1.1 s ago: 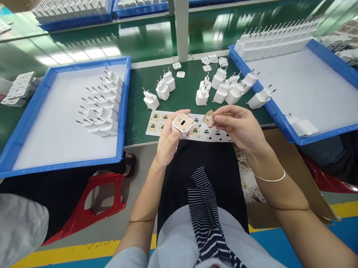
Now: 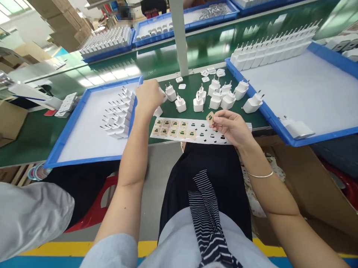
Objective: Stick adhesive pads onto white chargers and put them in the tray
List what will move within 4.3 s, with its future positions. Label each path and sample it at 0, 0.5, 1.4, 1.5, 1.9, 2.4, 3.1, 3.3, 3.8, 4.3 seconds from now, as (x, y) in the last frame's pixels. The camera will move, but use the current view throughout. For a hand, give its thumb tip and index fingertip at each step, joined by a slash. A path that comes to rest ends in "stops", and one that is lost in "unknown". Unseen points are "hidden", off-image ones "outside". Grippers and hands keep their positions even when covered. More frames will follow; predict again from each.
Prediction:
white charger: (162, 95) (162, 86) (185, 144) (184, 145) (183, 151) (183, 151) (184, 152) (184, 152) (182, 154) (167, 146)
tan adhesive pad: (210, 118) (213, 117) (200, 139) (200, 145) (189, 152) (188, 152) (188, 153) (188, 153) (184, 155) (166, 146)
left hand: (165, 95)/(163, 89) (161, 80)/(159, 83) (197, 157)/(183, 134) (190, 160)/(189, 135) (182, 162)/(193, 143) (182, 162)/(192, 144) (184, 165)/(192, 144) (184, 165)/(192, 144) (176, 158)/(189, 149) (174, 147)/(175, 144)
right hand: (212, 119)/(215, 118) (214, 116)/(217, 118) (204, 139)/(209, 142) (204, 144)/(210, 146) (193, 150)/(202, 152) (192, 149)/(201, 152) (191, 155)/(200, 153) (191, 154)/(200, 153) (186, 158)/(198, 141) (189, 132)/(193, 132)

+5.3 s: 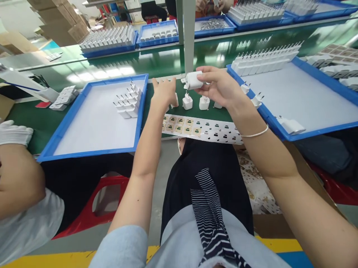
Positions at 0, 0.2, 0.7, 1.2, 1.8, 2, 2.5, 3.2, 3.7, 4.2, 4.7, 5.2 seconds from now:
white charger: (194, 80) (201, 96) (192, 146) (192, 145) (187, 144) (190, 144) (192, 144) (193, 146) (193, 146) (194, 145) (192, 153) (192, 153)
tan adhesive pad: hidden (197, 130) (197, 130) (196, 129) (210, 117) (203, 126) (199, 136) (197, 141) (197, 141) (198, 142) (194, 150) (193, 149)
left hand: (183, 101)/(177, 86) (198, 125)/(194, 80) (192, 152)/(196, 141) (192, 151)/(195, 141) (191, 153)/(187, 138) (198, 155)/(189, 137) (193, 151)/(191, 142) (196, 153)/(192, 143) (196, 154)/(193, 144) (198, 154)/(195, 142) (195, 144)/(191, 137) (194, 139)/(190, 136)
right hand: (197, 78)/(199, 71) (203, 93)/(198, 94) (200, 136)/(197, 132) (200, 133)/(200, 136) (215, 117)/(219, 117) (207, 129)/(208, 125) (201, 137)/(209, 144) (200, 141)/(206, 147) (200, 141)/(206, 147) (199, 142)/(207, 147) (189, 154)/(203, 156) (191, 154)/(199, 147)

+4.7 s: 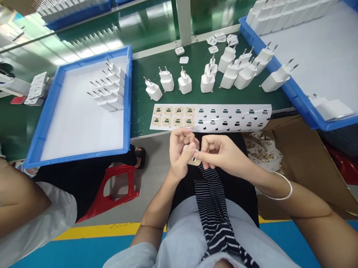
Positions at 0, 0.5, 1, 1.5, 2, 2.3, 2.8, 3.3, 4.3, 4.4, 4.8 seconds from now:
white charger: (167, 80) (167, 80) (167, 80) (167, 80) (168, 74) (165, 76) (160, 73) stops
white charger: (192, 156) (193, 154) (185, 136) (173, 111) (164, 93) stops
white charger: hidden hidden hidden hidden hidden hidden hidden hidden (277, 19) (280, 20) (304, 6)
tan adhesive pad: (195, 159) (193, 154) (189, 132) hidden hidden hidden hidden hidden hidden hidden hidden
white sheet of adhesive pads: (210, 118) (210, 118) (210, 118) (213, 119) (213, 119) (213, 119) (211, 118) (206, 111) (203, 110) stops
left hand: (196, 145)/(191, 135) (194, 137)/(189, 132) (191, 140)/(184, 129) (177, 98)/(178, 91) (168, 70)/(166, 67) (158, 65)/(160, 67) (165, 53)/(161, 51) (197, 122)/(199, 114) (194, 133)/(203, 126) (196, 134)/(205, 128) (208, 133)/(216, 125)
right hand: (188, 158)/(206, 158) (191, 158)/(201, 145) (199, 133)/(205, 132) (207, 127)/(201, 116) (206, 124)/(202, 112) (206, 124)/(201, 114) (204, 123)/(199, 112) (235, 78)/(228, 65) (266, 30)/(277, 17) (268, 34)/(277, 17) (307, 17)/outside

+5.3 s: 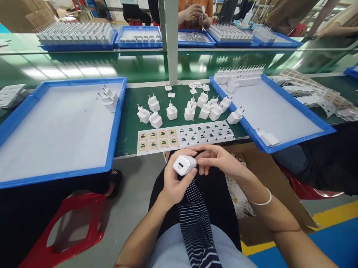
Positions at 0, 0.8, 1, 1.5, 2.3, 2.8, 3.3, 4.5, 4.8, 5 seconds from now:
white charger: (184, 165) (174, 167) (174, 165) (173, 163) (193, 158) (198, 166) (197, 175) stops
tan adhesive pad: (174, 141) (174, 141) (173, 140) (193, 128) (210, 151) (210, 162) (204, 176) (203, 174) stops
left hand: (195, 168)/(193, 154) (173, 166)/(176, 158) (174, 166)/(176, 157) (176, 164)/(175, 154) (197, 167)/(199, 149) (194, 169)/(199, 157) (192, 169)/(199, 168) stops
right hand: (194, 162)/(188, 153) (180, 145)/(181, 148) (178, 143)/(178, 145) (193, 124)/(195, 125) (212, 148)/(215, 151) (211, 156)/(219, 161) (201, 169)/(212, 171) (202, 172)/(212, 170) (201, 171)/(211, 169) (199, 170)/(211, 169)

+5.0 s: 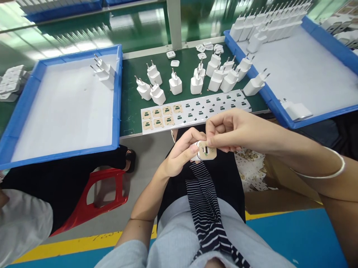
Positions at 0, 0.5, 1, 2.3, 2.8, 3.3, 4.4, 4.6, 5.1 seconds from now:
white charger: (201, 151) (196, 149) (197, 151) (174, 47) (175, 67) stops
white charger: (256, 42) (256, 42) (256, 42) (256, 42) (250, 41) (235, 38) (186, 144) (186, 142) (185, 123)
tan adhesive pad: (207, 150) (204, 149) (199, 150) hidden hidden hidden hidden hidden hidden
tan adhesive pad: (177, 108) (177, 108) (177, 108) (177, 108) (177, 108) (177, 108) (177, 108) (186, 118) (205, 92)
left hand: (197, 147)/(203, 146) (202, 155)/(201, 146) (203, 157)/(199, 147) (176, 37)/(165, 40) (187, 65)/(179, 59) (226, 90)/(219, 18) (191, 147)/(190, 135) (191, 146)/(189, 134) (193, 128)/(189, 116)
right hand: (203, 147)/(217, 146) (205, 146)/(213, 145) (199, 148)/(211, 130) (239, 71)/(245, 77) unknown

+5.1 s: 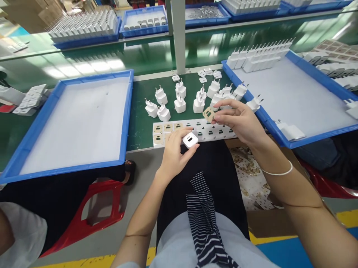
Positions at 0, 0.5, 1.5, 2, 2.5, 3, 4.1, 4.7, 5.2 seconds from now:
white charger: (190, 140) (201, 153) (199, 159) (198, 160) (193, 163) (193, 155) (175, 95) stops
pair of white chargers: hidden hidden hidden hidden hidden hidden (245, 60) (267, 44) (210, 160)
tan adhesive pad: (209, 114) (212, 148) (206, 160) (205, 161) (192, 164) (192, 154) hidden hidden hidden
left hand: (198, 145)/(193, 134) (205, 165)/(201, 146) (204, 174)/(202, 152) (205, 176)/(202, 153) (194, 159)/(194, 156) (201, 156)/(192, 142) (174, 110)/(167, 99) (195, 125)/(191, 106) (227, 179)/(225, 140)
right hand: (212, 117)/(214, 111) (216, 145)/(219, 145) (209, 158)/(215, 157) (205, 161)/(214, 159) (197, 164)/(204, 150) (191, 167)/(192, 152) (238, 63)/(252, 50) (262, 40)/(272, 31) (226, 151)/(203, 151)

